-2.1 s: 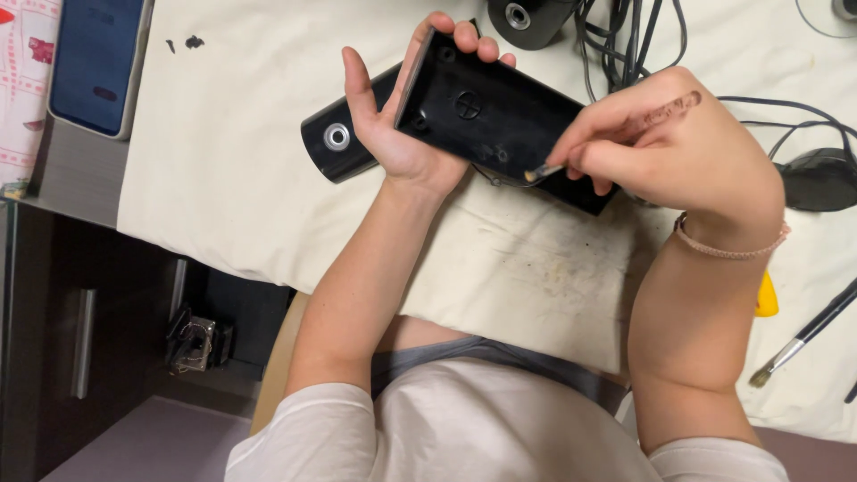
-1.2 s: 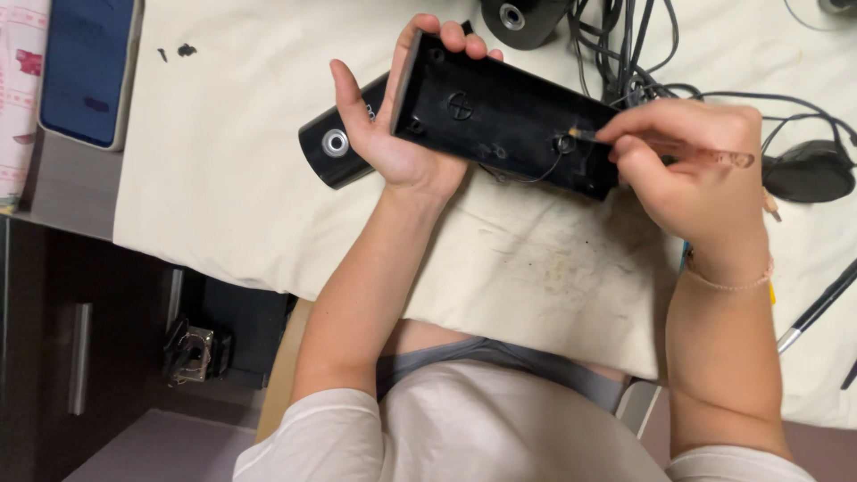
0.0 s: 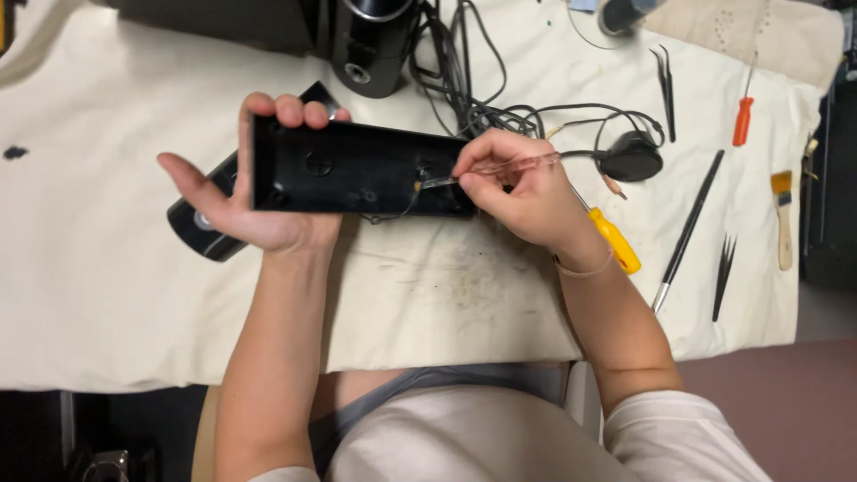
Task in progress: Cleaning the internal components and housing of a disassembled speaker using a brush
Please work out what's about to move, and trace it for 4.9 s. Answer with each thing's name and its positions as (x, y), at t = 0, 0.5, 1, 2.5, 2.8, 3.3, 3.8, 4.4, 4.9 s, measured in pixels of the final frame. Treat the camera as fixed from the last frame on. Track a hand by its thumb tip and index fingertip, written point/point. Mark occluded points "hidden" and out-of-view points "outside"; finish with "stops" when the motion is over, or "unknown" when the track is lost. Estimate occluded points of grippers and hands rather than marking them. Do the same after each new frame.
small brush with clear reddish handle: (490, 171) (513, 172) (521, 158) (525, 164) (510, 162) (508, 176) (536, 171) (499, 173) (510, 178)
left hand: (166, 164)/(266, 112) (179, 157)/(278, 111) (181, 154)/(270, 105) (171, 152)/(267, 103) stops
right hand: (462, 175)/(459, 177) (510, 168)/(486, 179) (516, 153)/(497, 156) (510, 151)/(493, 158) (505, 154)/(485, 169) (500, 167)/(480, 184) (526, 160)/(505, 175) (488, 163)/(480, 174) (498, 166)/(490, 180)

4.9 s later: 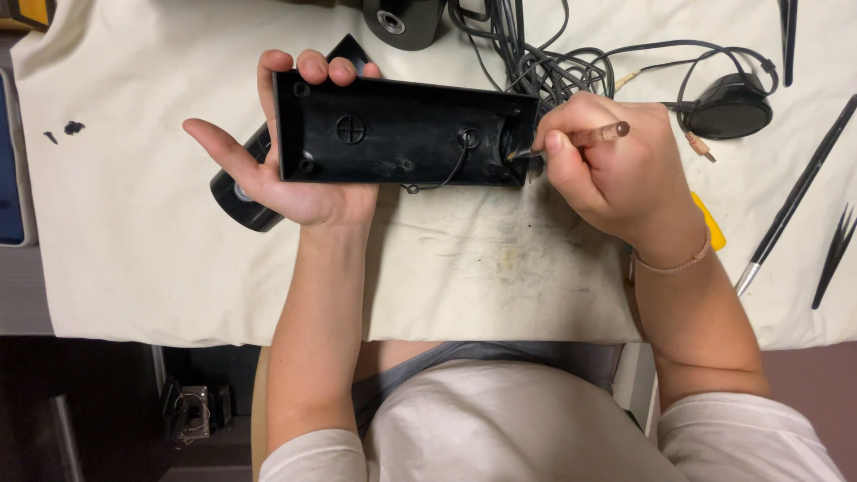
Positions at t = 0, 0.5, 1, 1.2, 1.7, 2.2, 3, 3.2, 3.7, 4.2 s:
black speaker rear housing: (404, 131) (405, 132) (406, 143) (409, 164) (396, 101) (340, 149) (351, 178) (356, 180) (353, 194) (385, 192)
small brush with clear reddish handle: (569, 142) (579, 132) (660, 136) (557, 113) (531, 122) (428, 235) (429, 63) (434, 62) (443, 61) (562, 70)
left hand: (192, 131)/(283, 68) (191, 132)/(283, 70) (193, 134)/(300, 80) (185, 137)/(318, 111) (205, 107)/(335, 77) (313, 117)/(288, 62) (209, 113)/(295, 12) (213, 123)/(299, 16) (211, 158)/(306, 30) (408, 296)/(361, 70)
right hand: (555, 128)/(545, 145) (567, 114)/(559, 127) (657, 128)/(609, 127) (517, 172)/(541, 129) (504, 117)/(514, 137) (389, 251)/(416, 257) (413, 35)/(372, 18) (375, 57)/(380, 24) (381, 50)/(365, 26) (458, 83)/(454, 67)

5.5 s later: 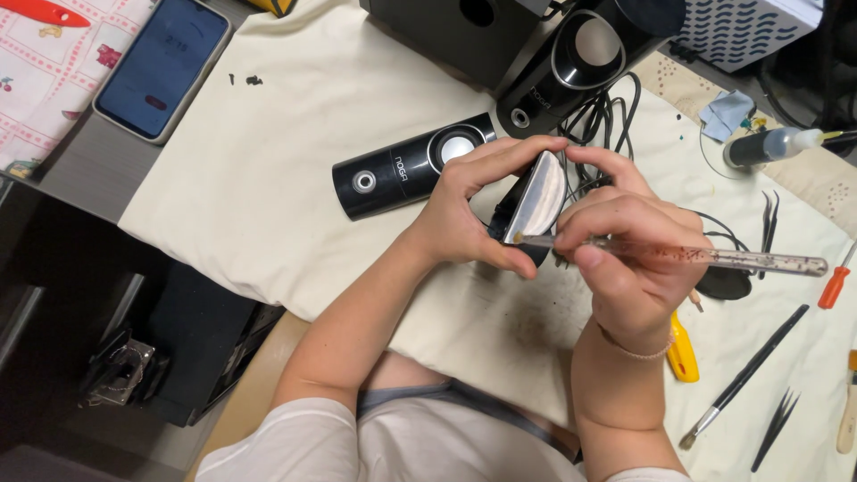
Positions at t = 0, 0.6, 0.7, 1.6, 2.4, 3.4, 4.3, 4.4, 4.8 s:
black speaker rear housing: (530, 208) (532, 213) (530, 210) (495, 194) (487, 186) (476, 179) (478, 188) stops
small brush with clear reddish handle: (667, 253) (697, 213) (689, 202) (584, 139) (553, 163) (491, 202) (518, 203) (521, 194) (541, 188)
left hand: (532, 279)/(554, 145) (532, 283)/(555, 149) (529, 278)/(554, 146) (438, 123)/(512, 101) (428, 104)/(494, 101) (422, 93)/(494, 93) (419, 97)/(494, 98) (423, 96)/(495, 98) (426, 98)/(498, 101)
right hand: (580, 244)/(566, 246) (619, 210)/(603, 207) (621, 183)/(606, 176) (543, 121)/(524, 112) (513, 142)/(494, 131) (467, 171)/(440, 161) (491, 181)/(458, 176) (492, 171)/(464, 165) (501, 172)/(479, 171)

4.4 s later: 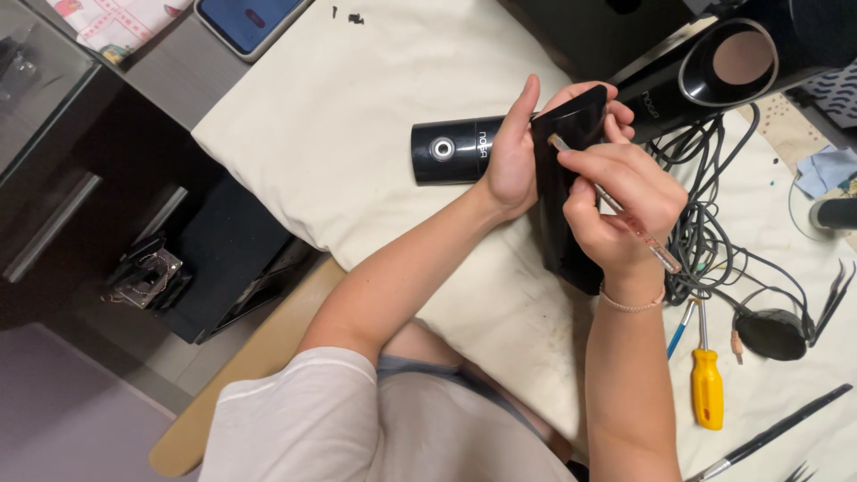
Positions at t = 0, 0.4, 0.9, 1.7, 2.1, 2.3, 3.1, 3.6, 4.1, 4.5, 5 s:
black speaker rear housing: (562, 187) (567, 189) (572, 190) (571, 186) stops
small brush with clear reddish handle: (615, 204) (640, 202) (655, 195) (681, 177) (682, 167) (691, 163) (699, 165) (696, 170) (687, 173) (677, 177) (651, 198)
left hand: (534, 78)/(612, 97) (540, 80)/(616, 102) (547, 86)/(612, 100) (545, 88)/(618, 97) (542, 89)/(616, 101) (544, 90)/(619, 100) (540, 90)/(616, 97) (543, 88)/(614, 101) (544, 87)/(611, 102) (542, 88)/(611, 96) (548, 86)/(591, 97)
right hand: (589, 173)/(563, 160) (601, 175)/(578, 169) (615, 164)/(592, 160) (638, 152)/(620, 140) (642, 137)/(624, 124) (654, 134)/(632, 123) (662, 148)/(629, 138) (649, 161)/(623, 154) (642, 156)/(619, 146) (631, 154)/(609, 147) (608, 170)/(584, 161)

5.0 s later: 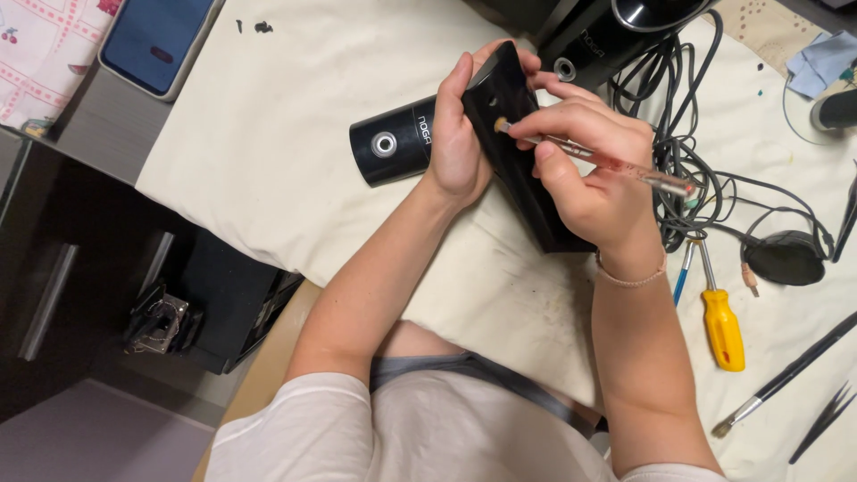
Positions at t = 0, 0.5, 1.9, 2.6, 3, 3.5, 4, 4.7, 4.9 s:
small brush with clear reddish handle: (596, 158) (590, 165) (617, 142) (639, 126) (661, 114) (667, 109) (667, 108) (645, 125) (629, 131)
left hand: (465, 55)/(517, 54) (469, 50)/(533, 46) (456, 51)/(530, 37) (471, 63)/(543, 50) (459, 64)/(541, 59) (452, 64)/(536, 62) (446, 62)/(531, 57) (453, 55)/(531, 51) (451, 54)/(521, 52)
right hand: (541, 137)/(517, 132) (536, 147)/(534, 148) (556, 132)/(544, 139) (577, 116)/(563, 124) (600, 98)/(584, 101) (605, 101)/(590, 108) (608, 108)/(589, 111) (585, 129)/(568, 129) (578, 130)/(559, 129)

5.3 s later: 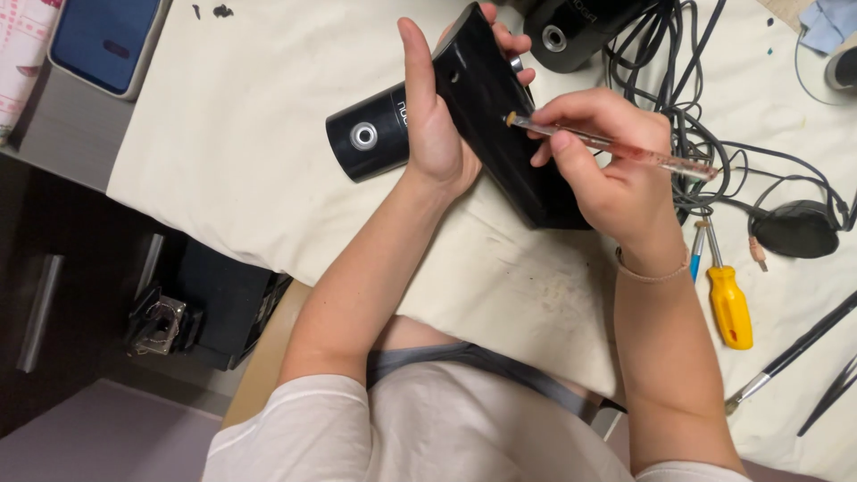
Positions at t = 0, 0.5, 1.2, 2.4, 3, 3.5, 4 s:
small brush with clear reddish handle: (611, 146) (600, 180) (588, 199) (613, 171) (640, 152) (662, 132) (666, 128)
left hand: (400, 25)/(494, 15) (410, 24)/(497, 16) (414, 29)/(494, 14) (404, 19)/outside (429, 30)/(524, 28) (433, 52)/(519, 45) (435, 56)/(521, 45)
right hand: (554, 127)/(542, 119) (548, 153)/(535, 153) (536, 174)/(528, 184) (561, 150)/(552, 154) (586, 145)/(575, 149) (603, 114)/(594, 113) (607, 115)/(595, 113)

